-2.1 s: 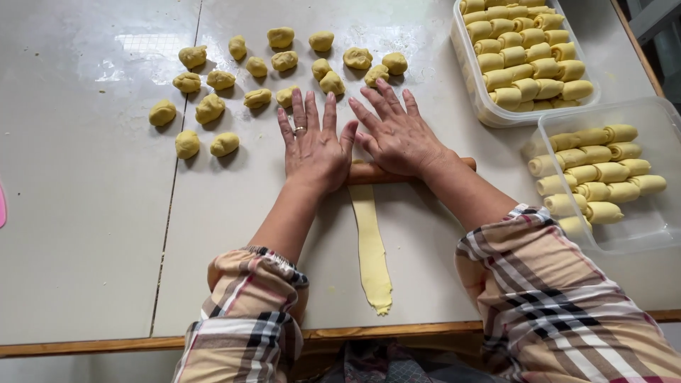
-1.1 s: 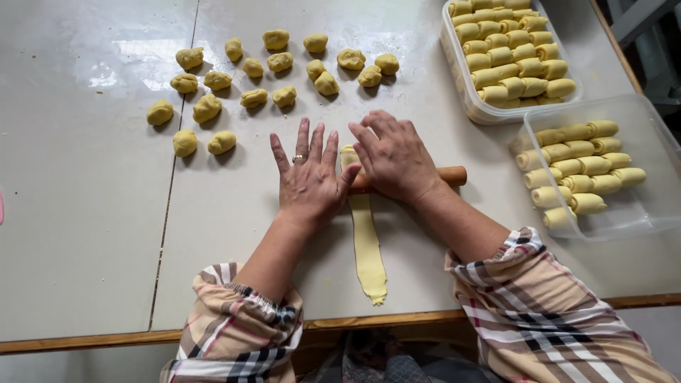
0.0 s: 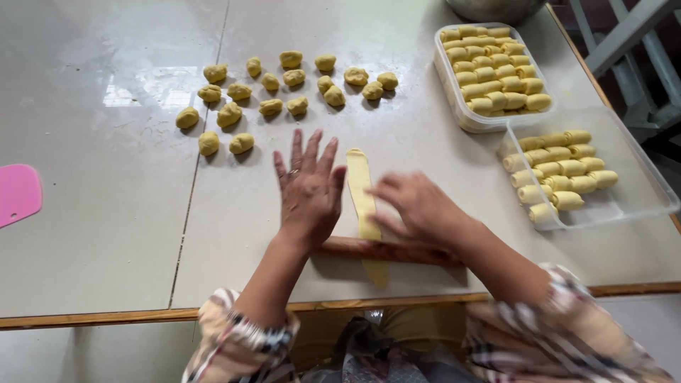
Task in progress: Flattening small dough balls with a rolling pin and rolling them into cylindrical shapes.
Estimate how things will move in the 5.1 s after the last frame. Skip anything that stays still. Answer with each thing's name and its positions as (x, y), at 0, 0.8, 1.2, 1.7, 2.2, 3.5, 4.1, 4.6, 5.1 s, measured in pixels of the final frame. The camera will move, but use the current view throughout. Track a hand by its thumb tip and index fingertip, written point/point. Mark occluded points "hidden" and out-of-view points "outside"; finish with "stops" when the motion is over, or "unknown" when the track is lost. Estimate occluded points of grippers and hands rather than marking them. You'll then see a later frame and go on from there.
wooden rolling pin: (392, 252) (378, 203) (379, 231) (384, 244) (385, 278) (444, 157) stops
piece of yellow dough: (367, 216) (365, 221) (361, 213) (360, 215) (360, 216) (362, 224) (365, 227) (367, 233) (370, 238)
left hand: (345, 169)/(335, 142) (359, 172)/(339, 153) (362, 239)/(341, 207) (357, 205)/(334, 186) (372, 298)/(341, 242) (350, 161)/(346, 159) (350, 172)/(349, 169) (354, 182)/(353, 179) (357, 199)/(353, 188)
right hand: (368, 216)/(371, 196) (352, 194)/(353, 176) (375, 253)/(362, 217) (353, 212)/(349, 184) (360, 294)/(356, 253) (362, 159)/(357, 148) (360, 173)/(362, 170) (364, 182)/(362, 169) (367, 195)/(369, 192)

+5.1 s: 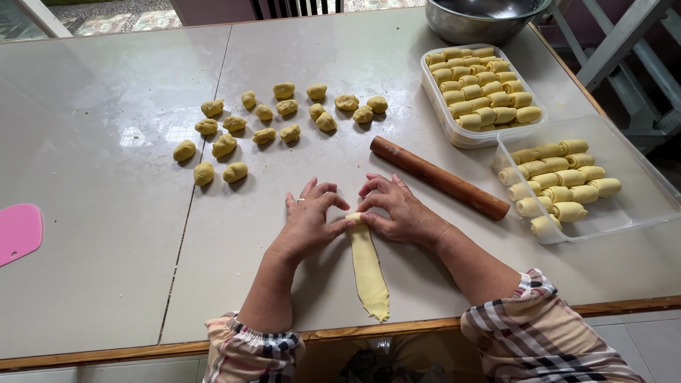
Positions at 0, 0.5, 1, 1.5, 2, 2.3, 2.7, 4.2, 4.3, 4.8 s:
piece of yellow dough: (367, 264) (368, 271) (370, 280) (374, 286) (378, 311) (383, 326) (439, 310) (572, 232) stops
left hand: (352, 224)/(348, 213) (358, 239)/(355, 231) (363, 262)/(358, 257) (374, 296)/(364, 279) (385, 332)/(371, 301) (380, 343)/(374, 319) (406, 341)/(392, 289) (342, 259)/(337, 236) (334, 202)/(330, 180) (364, 126)/(362, 114)
right hand: (361, 219)/(364, 216) (361, 243)/(362, 232) (366, 271)/(365, 250) (376, 301)/(370, 276) (381, 332)/(373, 304) (392, 341)/(381, 318) (448, 326)/(435, 297) (575, 182)/(589, 178) (488, 191)/(490, 168) (448, 207)/(447, 173)

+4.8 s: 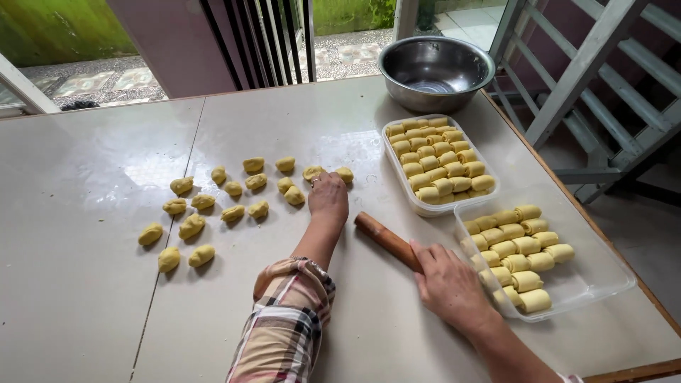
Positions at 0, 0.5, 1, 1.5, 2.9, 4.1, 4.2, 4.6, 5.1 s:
wooden rolling pin: (410, 255) (425, 275) (425, 275) (427, 263) (421, 272) (378, 332) (376, 327) (370, 312) (369, 299)
piece of yellow dough: (329, 183) (330, 219) (331, 267) (333, 338) hidden (341, 334) (342, 330) (340, 326) (342, 323)
left hand: (334, 192)/(332, 180) (371, 332)/(382, 325) (351, 360)/(369, 367) (358, 345)/(324, 322) (357, 302)/(334, 263) (327, 303)/(315, 278) (327, 290)/(310, 267) (315, 260)/(295, 236) (330, 267)/(314, 242)
right hand: (418, 277)/(413, 243) (372, 304)/(352, 274) (356, 344)/(338, 309) (426, 281)/(421, 245) (425, 286)/(415, 257) (362, 339)/(356, 304) (362, 323)/(358, 291) (353, 287)/(349, 258) (344, 289)/(344, 266)

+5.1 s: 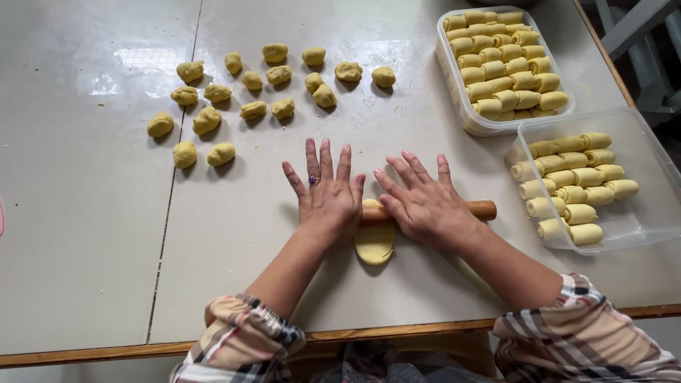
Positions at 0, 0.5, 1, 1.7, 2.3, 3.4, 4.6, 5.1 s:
wooden rolling pin: (404, 213) (404, 195) (404, 191) (396, 168) (397, 231) (397, 284) (409, 241) (397, 239)
piece of yellow dough: (373, 233) (373, 227) (373, 225) (372, 219) (371, 215) (370, 236) (370, 248) (373, 230)
left hand: (366, 176)/(347, 148) (358, 139)/(337, 114) (365, 137)/(348, 104) (356, 123)/(334, 100) (363, 166)/(347, 142) (380, 308)/(350, 250) (342, 226)/(311, 167) (359, 177)/(333, 151)
right hand: (381, 200)/(379, 177) (377, 166)/(378, 137) (390, 150)/(386, 119) (379, 138)/(378, 114) (388, 252)/(375, 216) (381, 316)/(381, 269) (373, 249)/(386, 224) (362, 194)/(364, 168)

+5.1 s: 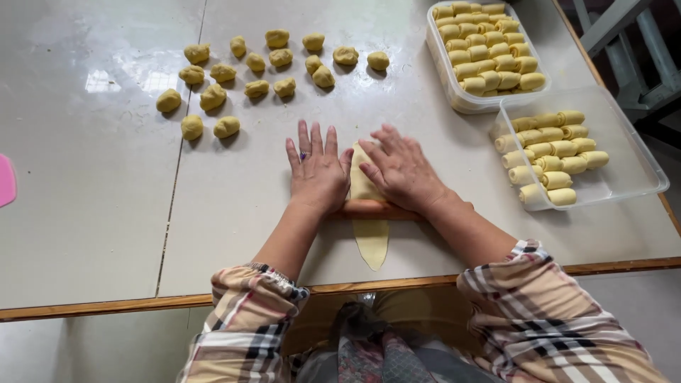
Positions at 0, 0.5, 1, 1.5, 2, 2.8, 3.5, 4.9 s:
wooden rolling pin: (392, 210) (391, 225) (392, 247) (392, 220) (386, 189) (380, 146) (377, 128) (415, 108)
piece of yellow dough: (369, 202) (367, 209) (363, 208) (367, 224) (371, 212) (371, 219) (368, 204) (370, 207)
left hand: (357, 152)/(332, 130) (359, 181)/(335, 161) (366, 228)/(339, 195) (349, 235)/(322, 183) (368, 184)/(338, 152) (361, 93)/(332, 81) (309, 59)/(291, 29) (354, 155)/(353, 143)
right hand: (359, 166)/(361, 145) (363, 196)/(361, 169) (368, 240)/(365, 209) (378, 230)/(369, 197) (364, 183)/(367, 150) (357, 104)/(357, 82) (376, 135)/(375, 126) (386, 141)/(372, 118)

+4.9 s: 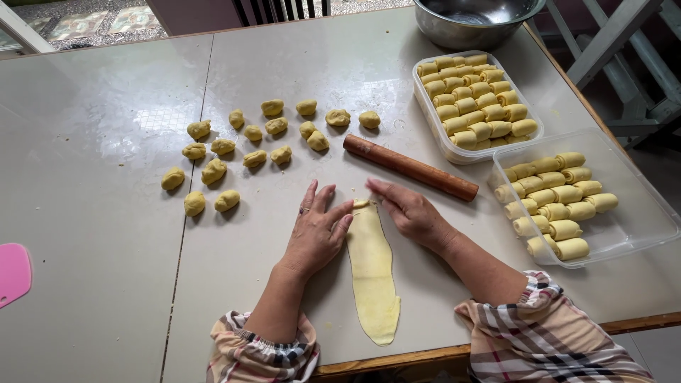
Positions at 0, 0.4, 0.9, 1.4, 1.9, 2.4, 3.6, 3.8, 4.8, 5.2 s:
piece of yellow dough: (372, 269) (371, 271) (371, 271) (371, 271) (372, 273) (372, 273) (373, 277) (372, 279) (374, 284) (374, 287)
left hand: (352, 218)/(351, 203) (354, 214)/(344, 190) (337, 208)/(326, 186) (347, 214)/(341, 198) (355, 219)/(354, 207) (353, 215)/(348, 198) (358, 230)/(354, 214) (358, 230)/(358, 218) (360, 246)/(358, 234) (363, 252)/(358, 233)
right hand: (382, 201)/(366, 180) (375, 192)/(362, 162) (362, 196)/(348, 172) (372, 197)/(355, 182) (372, 201)/(357, 189) (372, 207)/(368, 198) (376, 222)/(372, 217) (385, 215)/(380, 210) (371, 246)/(370, 237) (370, 249)/(368, 241)

